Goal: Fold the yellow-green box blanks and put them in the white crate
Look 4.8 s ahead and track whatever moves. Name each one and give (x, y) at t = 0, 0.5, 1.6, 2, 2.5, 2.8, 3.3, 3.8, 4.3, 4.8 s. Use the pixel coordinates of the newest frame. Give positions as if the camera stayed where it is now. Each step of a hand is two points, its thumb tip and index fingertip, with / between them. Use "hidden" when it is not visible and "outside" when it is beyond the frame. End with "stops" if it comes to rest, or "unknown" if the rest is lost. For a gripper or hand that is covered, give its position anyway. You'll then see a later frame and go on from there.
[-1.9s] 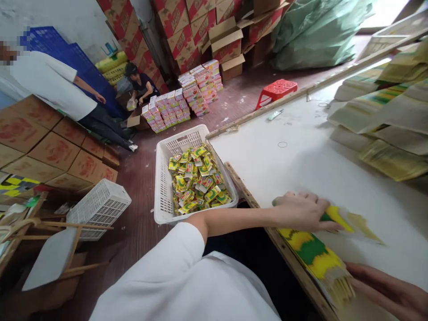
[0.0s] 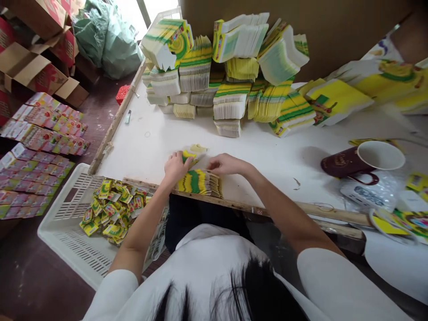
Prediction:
right hand: (211, 171)/(207, 172) (211, 155)/(207, 155) (208, 156)/(206, 157) (192, 162)/(193, 165) (212, 175)/(207, 174) (211, 153)/(205, 147) (206, 152)/(204, 151) (188, 165)/(190, 167) (205, 164)/(204, 166) (210, 152)/(206, 154)

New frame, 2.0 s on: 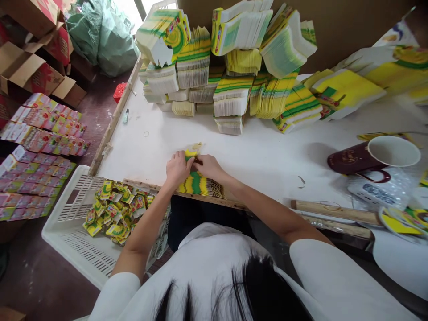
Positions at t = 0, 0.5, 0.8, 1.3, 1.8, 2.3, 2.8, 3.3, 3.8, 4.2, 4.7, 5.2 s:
right hand: (193, 161)/(194, 165) (213, 175)/(208, 174) (212, 152)/(205, 146) (207, 151)/(205, 150) (189, 165)/(191, 167) (207, 164)/(206, 165) (211, 151)/(207, 153) (208, 150)/(206, 148) (209, 153)/(208, 152) (204, 150)/(204, 152) (202, 153)/(200, 154) (214, 170)/(208, 170)

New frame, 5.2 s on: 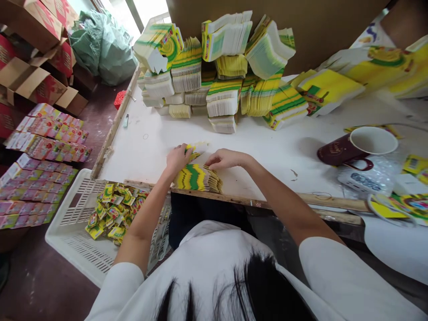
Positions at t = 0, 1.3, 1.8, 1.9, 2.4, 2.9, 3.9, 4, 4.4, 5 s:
right hand: (210, 167)/(204, 167) (208, 153)/(201, 154) (199, 149)/(199, 148) (196, 149)/(197, 151) (200, 151)/(197, 152) (204, 147)/(198, 146) (190, 155)/(194, 160) (196, 153)/(196, 154) (206, 157)/(200, 159) (203, 147)/(200, 149)

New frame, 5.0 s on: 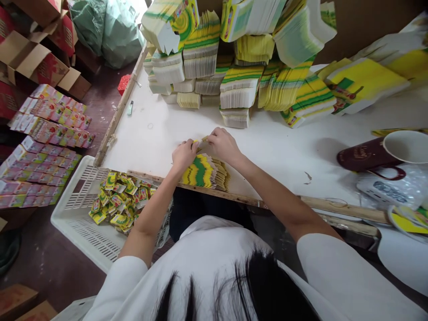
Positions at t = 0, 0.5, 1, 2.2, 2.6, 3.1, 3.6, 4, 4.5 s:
right hand: (210, 141)/(206, 143) (204, 142)/(204, 138) (194, 147)/(198, 152) (213, 144)/(208, 146) (208, 143)/(206, 139) (194, 148)/(196, 152) (218, 152)/(211, 154) (209, 146)/(207, 146) (212, 140)/(207, 136)

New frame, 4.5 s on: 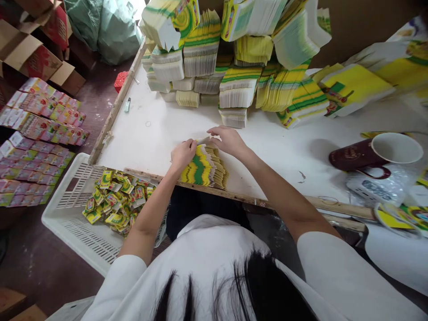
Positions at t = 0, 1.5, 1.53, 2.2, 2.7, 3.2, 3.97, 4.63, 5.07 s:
stack of yellow-green box blanks: (203, 166) (199, 167) (198, 165) (196, 166) (197, 166) (194, 167) (189, 161) (168, 153) (161, 157)
left hand: (195, 141)/(196, 148) (180, 146)/(184, 145) (175, 146)/(181, 144) (186, 151)/(191, 152) (179, 148)/(186, 147) (173, 155)/(182, 147) (190, 158)/(182, 149) (151, 154)/(157, 150) (148, 177)/(149, 167)
right hand: (211, 139)/(206, 135) (207, 151)/(202, 152) (208, 150)/(202, 149) (207, 148)/(205, 144) (212, 145)/(209, 150) (217, 161)/(218, 147) (213, 160)/(218, 139) (198, 152)/(196, 142) (195, 160)/(195, 149)

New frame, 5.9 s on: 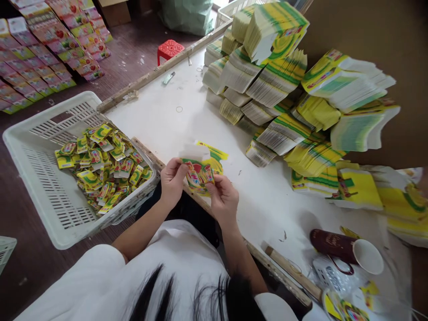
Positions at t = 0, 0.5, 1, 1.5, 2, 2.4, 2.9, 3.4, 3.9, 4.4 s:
yellow-green box blank: (197, 171) (200, 188) (207, 187) (202, 183) (201, 179) hidden hidden hidden hidden hidden
yellow-green box blank: hidden hidden hidden hidden hidden (211, 156) (188, 169) (181, 171) (187, 174) (197, 183)
left hand: (185, 166)/(190, 166) (204, 214)/(209, 172) (203, 199)/(211, 180) (195, 193)/(197, 172) (199, 191)/(198, 170) (155, 170)/(140, 148) (189, 165)/(196, 157) (184, 169)/(199, 162) (183, 179)/(195, 165) (182, 208)/(187, 156)
right hand: (205, 183)/(204, 178) (210, 201)/(204, 194) unknown

